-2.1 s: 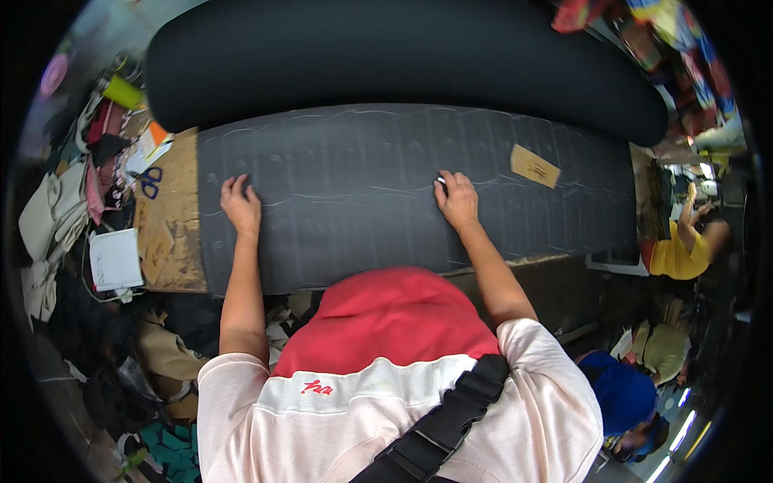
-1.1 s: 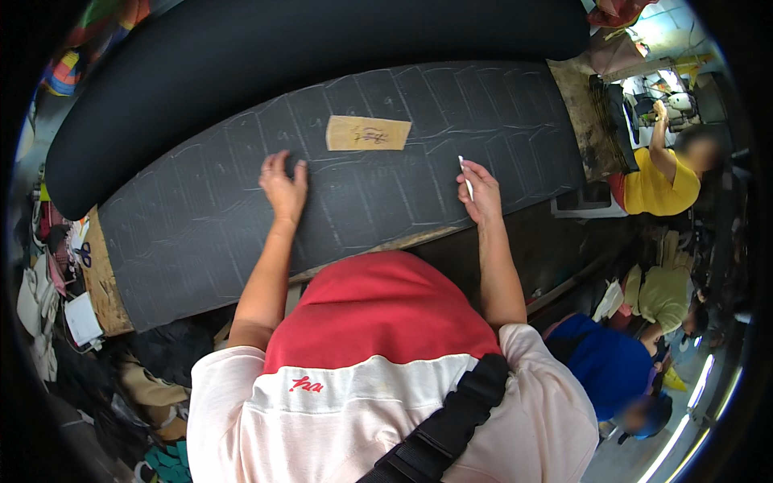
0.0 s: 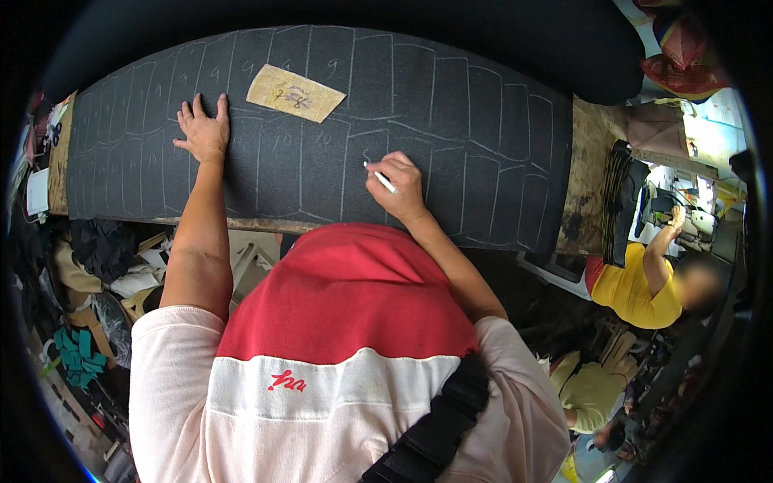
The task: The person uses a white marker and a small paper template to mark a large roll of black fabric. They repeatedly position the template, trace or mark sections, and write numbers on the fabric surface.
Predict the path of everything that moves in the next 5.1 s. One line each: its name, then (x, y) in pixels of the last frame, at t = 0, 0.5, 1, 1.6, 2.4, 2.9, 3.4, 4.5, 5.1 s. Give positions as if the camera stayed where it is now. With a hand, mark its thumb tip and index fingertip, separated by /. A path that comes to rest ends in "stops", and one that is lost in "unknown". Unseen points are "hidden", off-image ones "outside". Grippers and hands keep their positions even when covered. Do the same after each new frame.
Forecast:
white marker: (380, 179) (415, 174) (419, 182) (454, 198) (513, 197) (530, 203) (550, 205) (521, 137) (490, 121)
right hand: (373, 171)/(372, 165) (408, 166)/(410, 159) (409, 173)/(410, 167) (448, 186)/(452, 180) (510, 185)/(513, 181) (529, 194)/(532, 190) (549, 194)/(549, 194) (517, 127)/(520, 124) (486, 111)/(488, 110)

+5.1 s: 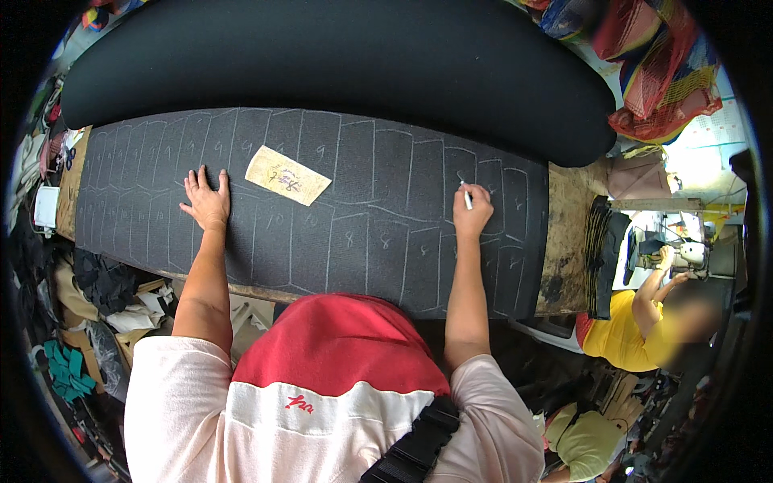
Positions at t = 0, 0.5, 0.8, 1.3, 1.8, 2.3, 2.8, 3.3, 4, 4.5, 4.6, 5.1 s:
white marker: (466, 197) (438, 190) (414, 163) (395, 151) (389, 152) (236, 211) (399, 306) (360, 265) (361, 271) (358, 273) (356, 273) (358, 245)
small tan paper template: (286, 176) (286, 176) (286, 176) (286, 176) (286, 176) (201, 202) (116, 274) (106, 240) (131, 189) (142, 188) (143, 187) (167, 197)
right hand: (463, 188)/(465, 186) (433, 182)/(435, 179) (407, 157)/(409, 154) (386, 145)/(388, 141) (374, 144)/(380, 144) (218, 207)/(228, 203) (385, 287)/(392, 304) (344, 247)/(371, 250) (346, 254)/(369, 256) stops

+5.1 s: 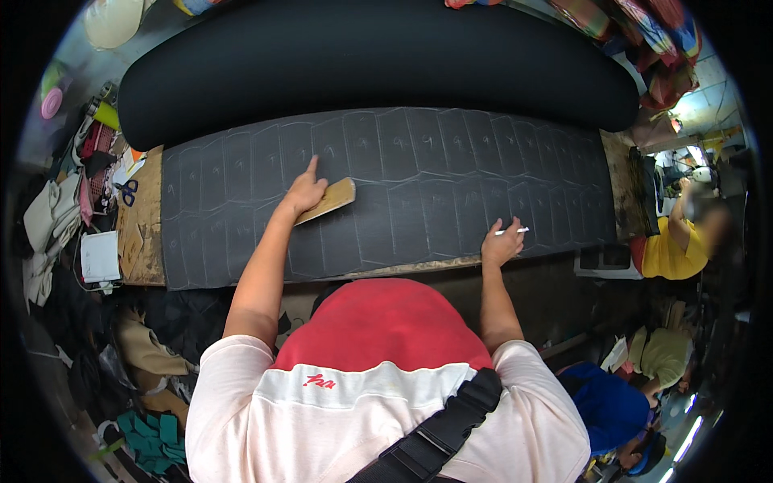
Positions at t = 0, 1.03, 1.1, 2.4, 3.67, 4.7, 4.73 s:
white marker: (512, 209) (504, 165) (511, 161) hidden (542, 247) (546, 318) (549, 307)
small tan paper template: (326, 200) (357, 216) (351, 221) (232, 279) (266, 296) (298, 352) (298, 351)
large roll of black fabric: (377, 58) (377, 58) (377, 58) (377, 58) (377, 58) (377, 195) (377, 199)
left hand: (323, 180)/(313, 154) (354, 193)/(350, 175) (343, 203)/(345, 194) (221, 264)/(229, 264) (243, 273)/(252, 285) (288, 337)/(282, 350) (289, 336)/(282, 349)

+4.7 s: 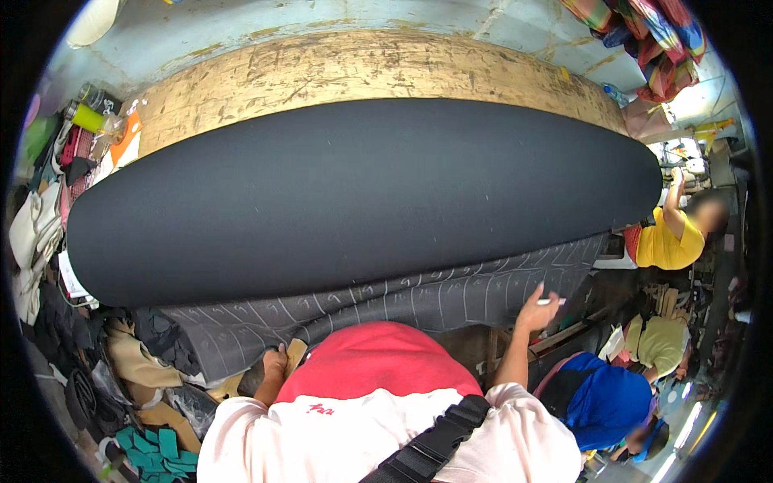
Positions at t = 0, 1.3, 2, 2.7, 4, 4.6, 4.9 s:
white marker: (551, 302) (380, 5) (180, 182) (168, 206) (168, 214) (150, 228) (154, 263)
small tan paper template: (294, 356) (190, 274) (137, 233) (168, 246) (165, 245) (167, 242) (170, 237)
large roll of black fabric: (368, 194) (301, 44) (121, 143) stops
left hand: (283, 341)/(277, 354) (157, 272)/(180, 258) (134, 242)/(132, 242) (166, 257)/(155, 249) (157, 253)/(151, 247) (185, 262)/(177, 243) (189, 262)/(182, 245)
right hand: (540, 288)/(553, 293) (353, 49)/outside (171, 197)/(176, 191) (172, 240)/(164, 212) (175, 247)/(163, 211) (147, 241)/(154, 240) (153, 265)/(158, 261)

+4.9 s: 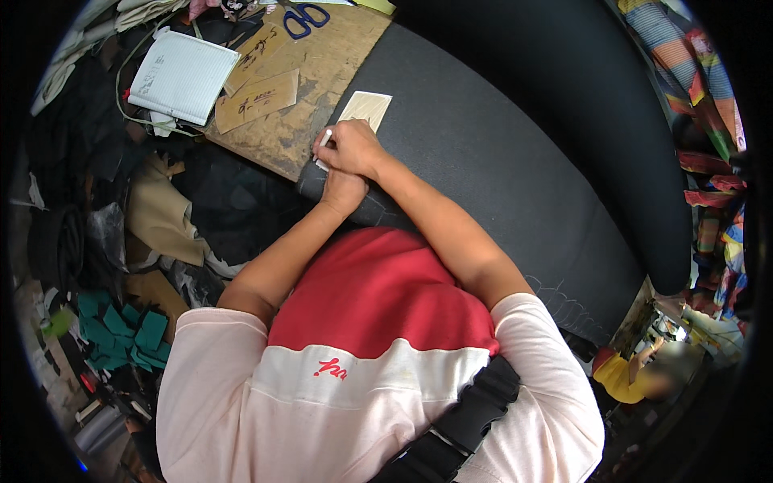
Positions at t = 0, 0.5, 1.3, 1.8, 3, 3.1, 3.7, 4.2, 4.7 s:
white marker: (324, 142) (407, 87) (335, 179) hidden (415, 106) (409, 107) (382, 214) (455, 182) (463, 179)
small tan paper template: (355, 126) (360, 134) (354, 132) (384, 131) (389, 153) (389, 152) (391, 149) (393, 152) (429, 168)
left hand: (363, 169)/(365, 145) (357, 146)/(368, 122) (354, 143)/(374, 90) (385, 121)/(392, 107) (376, 169)/(389, 132) (375, 169)/(388, 132) (374, 166)/(389, 130) (394, 134)/(405, 108) (404, 200)/(429, 160)
right hand: (322, 145)/(329, 144) (393, 87)/(392, 87) (331, 182)/(331, 176) (438, 123)/(428, 122) (406, 104)/(407, 101) (404, 104)/(404, 101) (379, 207)/(382, 206) (442, 168)/(436, 176) (438, 181)/(450, 167)

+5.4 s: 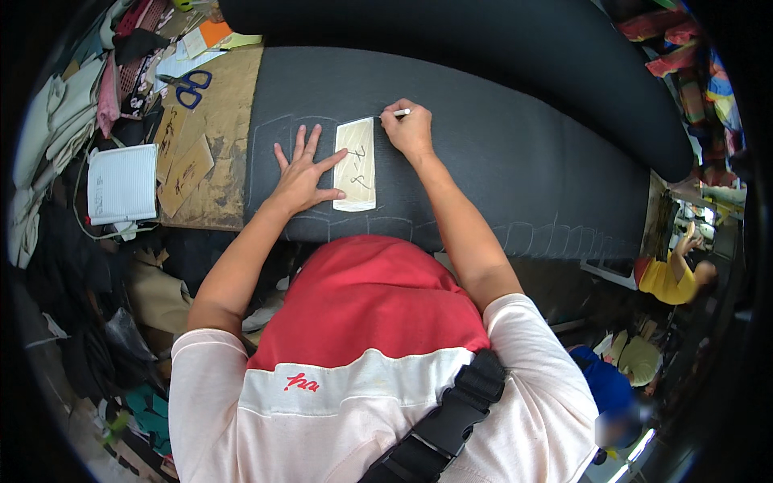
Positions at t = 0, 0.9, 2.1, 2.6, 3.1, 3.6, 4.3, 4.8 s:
white marker: (397, 114) (459, 162) (427, 127) (393, 208) (487, 151) (456, 138) (433, 127) (452, 217)
small tan paper template: (355, 164) (377, 156) (389, 164) (391, 160) (459, 152) (428, 164) stops
left hand: (338, 201)/(345, 154) (362, 149)/(368, 134) (378, 198)/(384, 152) (379, 191)/(380, 149) (442, 198)/(452, 188) (411, 204)/(419, 157) stops
right hand: (382, 115)/(382, 114) (436, 153)/(428, 151) (419, 126)/(419, 124) (394, 215)/(393, 207) (471, 158)/(472, 141) (459, 140)/(460, 130) (431, 125)/(429, 123) (445, 213)/(445, 210)

